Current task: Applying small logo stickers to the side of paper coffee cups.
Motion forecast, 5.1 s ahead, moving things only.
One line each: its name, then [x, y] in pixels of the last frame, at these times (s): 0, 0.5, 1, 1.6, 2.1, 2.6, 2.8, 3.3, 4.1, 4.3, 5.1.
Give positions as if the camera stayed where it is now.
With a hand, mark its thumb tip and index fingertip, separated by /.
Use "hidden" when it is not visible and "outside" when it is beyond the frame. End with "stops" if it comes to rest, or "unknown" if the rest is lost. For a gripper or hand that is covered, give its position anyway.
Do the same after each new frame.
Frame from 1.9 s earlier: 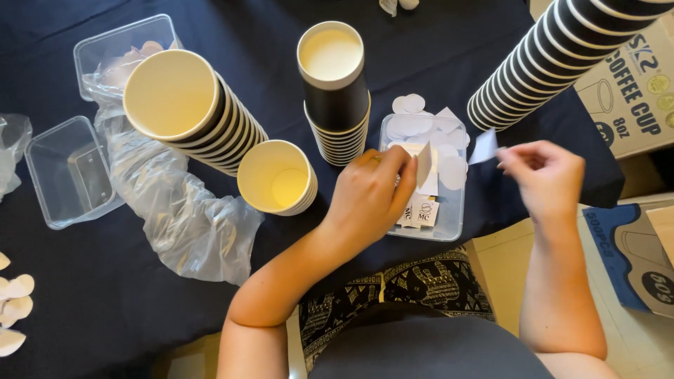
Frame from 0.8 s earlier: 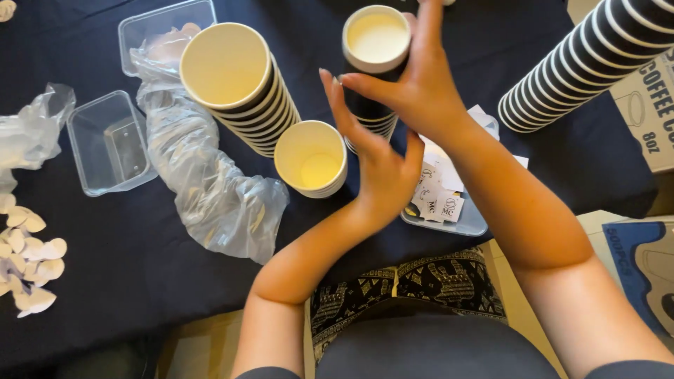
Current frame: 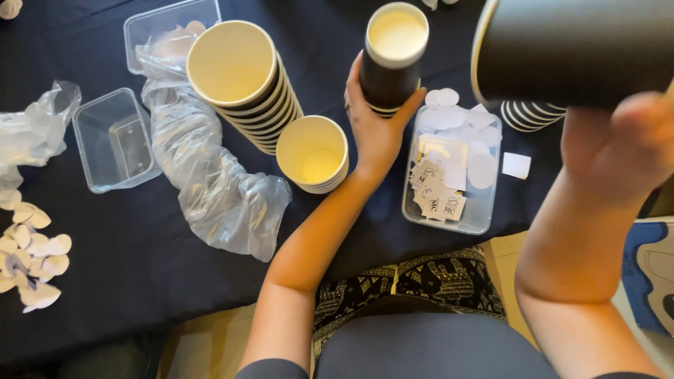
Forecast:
black paper coffee cup: [574, 51] [465, 159] [468, 145] [465, 156] [470, 164] [466, 166] [468, 168] [485, 165] [318, 136] [311, 146] [311, 146]
square MC logo sticker: hidden [535, 213] [548, 159] [503, 170] [489, 174] [483, 178] [487, 180] [494, 215] hidden hidden hidden
square MC logo sticker: hidden hidden hidden hidden hidden hidden hidden hidden [428, 176] [429, 174] [454, 169]
left hand: [421, 98]/[360, 56] [459, 144]/[489, 147] [434, 137]/[434, 111] [454, 149]/[445, 111] [457, 160]/[439, 110] [466, 162]/[442, 111] [468, 167]/[439, 115] [480, 214]/[434, 115] [334, 167]/[303, 95] [343, 163]/[301, 100] [447, 177]/[453, 143]
right hand: [649, 113]/[654, 107] [442, 223]/[541, 220] [455, 189]/[552, 174] [517, 170]/[522, 168] [500, 175]/[504, 185] [484, 168]/[503, 175] [482, 171]/[506, 185] [567, 159]/[562, 160] [443, 179]/[442, 166] [440, 177]/[441, 178] [455, 163]/[453, 159]

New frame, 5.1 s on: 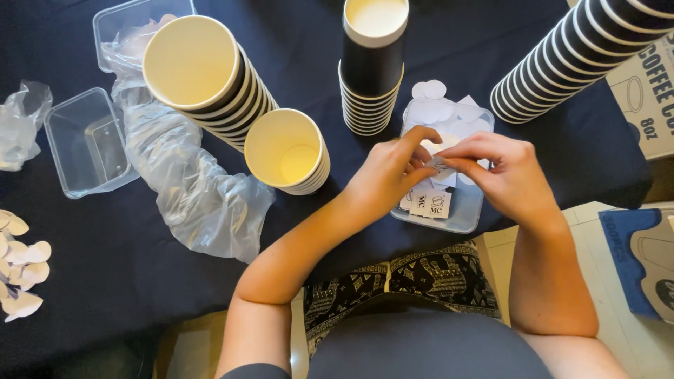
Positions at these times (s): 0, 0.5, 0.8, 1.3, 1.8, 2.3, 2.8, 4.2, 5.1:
square MC logo sticker: [440, 166] [447, 163] [440, 161] [442, 171] [444, 180] [446, 184] [445, 186] [459, 166] [445, 155]
white square sticker backing paper: hidden hidden hidden hidden hidden hidden hidden [483, 172] [490, 148]
left hand: [434, 174]/[439, 140] [438, 162]/[445, 153] [455, 180]/[456, 158] [459, 191]/[459, 168] [460, 204]/[459, 180] [461, 207]/[464, 188] [460, 209]/[464, 189] [434, 161]/[438, 157] [429, 151]/[422, 156]
right hand: [441, 160]/[438, 157] [470, 172]/[469, 168] [470, 180]/[465, 174] [472, 192]/[471, 183] [474, 201]/[472, 194] [476, 205]/[475, 199] [476, 207]/[475, 199] [508, 179]/[511, 176] [501, 138]/[506, 136]

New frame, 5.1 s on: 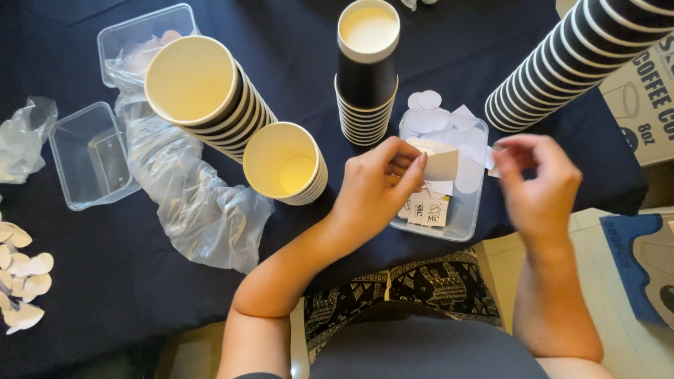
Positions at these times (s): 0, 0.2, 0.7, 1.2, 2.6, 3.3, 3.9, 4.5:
black paper coffee cup: [368, 55] [368, 55] [368, 55] [360, 52] [451, 165] [449, 169] [452, 170] [455, 179]
stack of upside-down black paper cups: [365, 115] [365, 115] [365, 115] [362, 100] [366, 124] stops
square MC logo sticker: [440, 165] [443, 164] [463, 127] hidden [593, 165] [527, 227] [468, 197] [458, 184]
left hand: [425, 162]/[418, 167] [430, 163]/[424, 164] [416, 147]/[394, 113] [397, 101]/[324, 70] [433, 163]/[441, 132] [444, 170]/[425, 95] [438, 186]/[428, 96] [440, 161]/[441, 110]
right hand: [496, 148]/[501, 145] [426, 171]/[454, 151] [471, 145]/[456, 132] [319, 76]/outside [603, 185]/[584, 164] [546, 228]/[542, 222] [486, 195]/[501, 200] [493, 181]/[497, 199]

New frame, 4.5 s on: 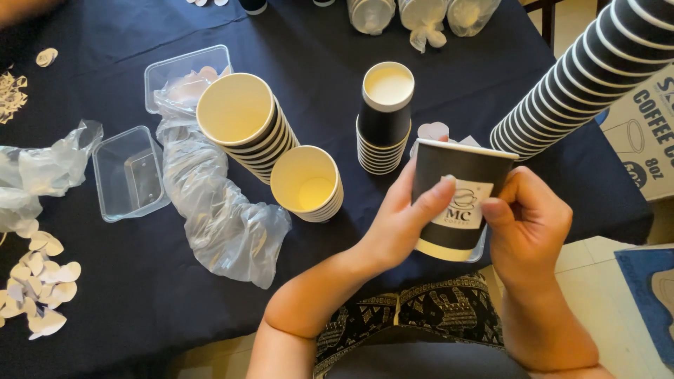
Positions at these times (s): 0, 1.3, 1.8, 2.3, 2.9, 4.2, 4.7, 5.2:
black paper coffee cup: [459, 198] [301, 177] stops
square MC logo sticker: hidden [463, 182] [456, 192] [454, 194] [456, 197] [486, 175] [464, 164] [466, 153]
white square sticker backing paper: hidden hidden hidden hidden hidden [502, 179] [513, 161] [495, 170]
left hand: [446, 183]/[447, 139] [435, 238]/[437, 211] [467, 200]/[471, 179] [471, 211]/[469, 181] [471, 216]/[472, 184] [479, 216]/[479, 180] [445, 169]/[450, 163] [453, 176]/[442, 152]
right hand: [493, 200]/[499, 219] [480, 182]/[484, 175] [486, 204]/[478, 194] [488, 211]/[480, 202] [484, 216]/[477, 208] [506, 198]/[504, 190] [540, 166]/[538, 164] [511, 158]/[518, 166]

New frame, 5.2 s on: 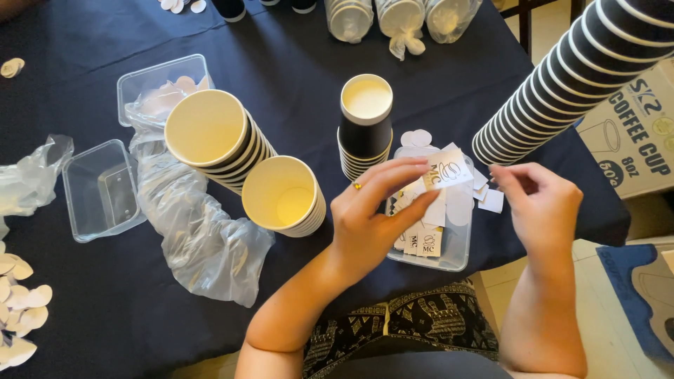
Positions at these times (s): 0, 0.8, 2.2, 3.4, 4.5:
black paper coffee cup: [365, 114] [367, 109] [455, 216] [441, 197] [442, 210]
square MC logo sticker: [447, 169] hidden [393, 331] [457, 214] [447, 219]
left hand: [435, 193]/[422, 169] [396, 146]/[334, 119] [449, 215]/[449, 159] [391, 170]/[427, 140] [429, 201]/[438, 164]
right hand: [493, 167]/[500, 175] [331, 139]/[395, 41] [421, 304]/[410, 314] [483, 201]/[488, 205] [473, 190]/[498, 198]

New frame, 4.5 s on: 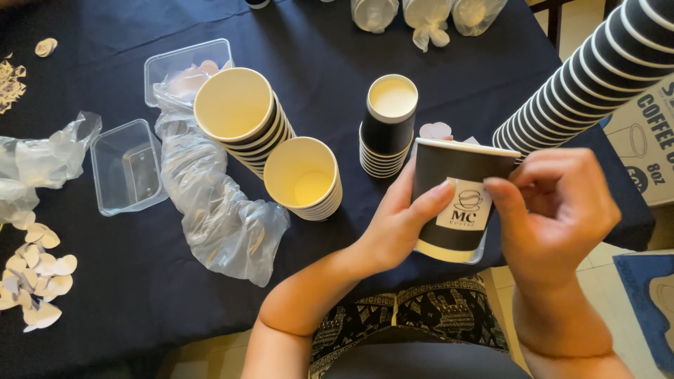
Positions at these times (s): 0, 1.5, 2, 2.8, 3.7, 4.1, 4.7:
black paper coffee cup: [459, 198] [288, 150] [289, 152] [298, 170] stops
square MC logo sticker: hidden hidden hidden [463, 155] [482, 213] [460, 217] [452, 216]
left hand: [448, 186]/[458, 152] [334, 167]/[183, 118] [333, 168]/[191, 119] [330, 196]/[185, 125] [465, 226]/[474, 217] [485, 234]/[482, 219] [473, 232]/[471, 212]
right hand: [495, 176]/[519, 186] [450, 201]/[450, 197] [454, 201]/[444, 189] [479, 161]/[480, 152] [515, 217]/[506, 216] [494, 226]/[492, 222] [489, 232]/[486, 229]

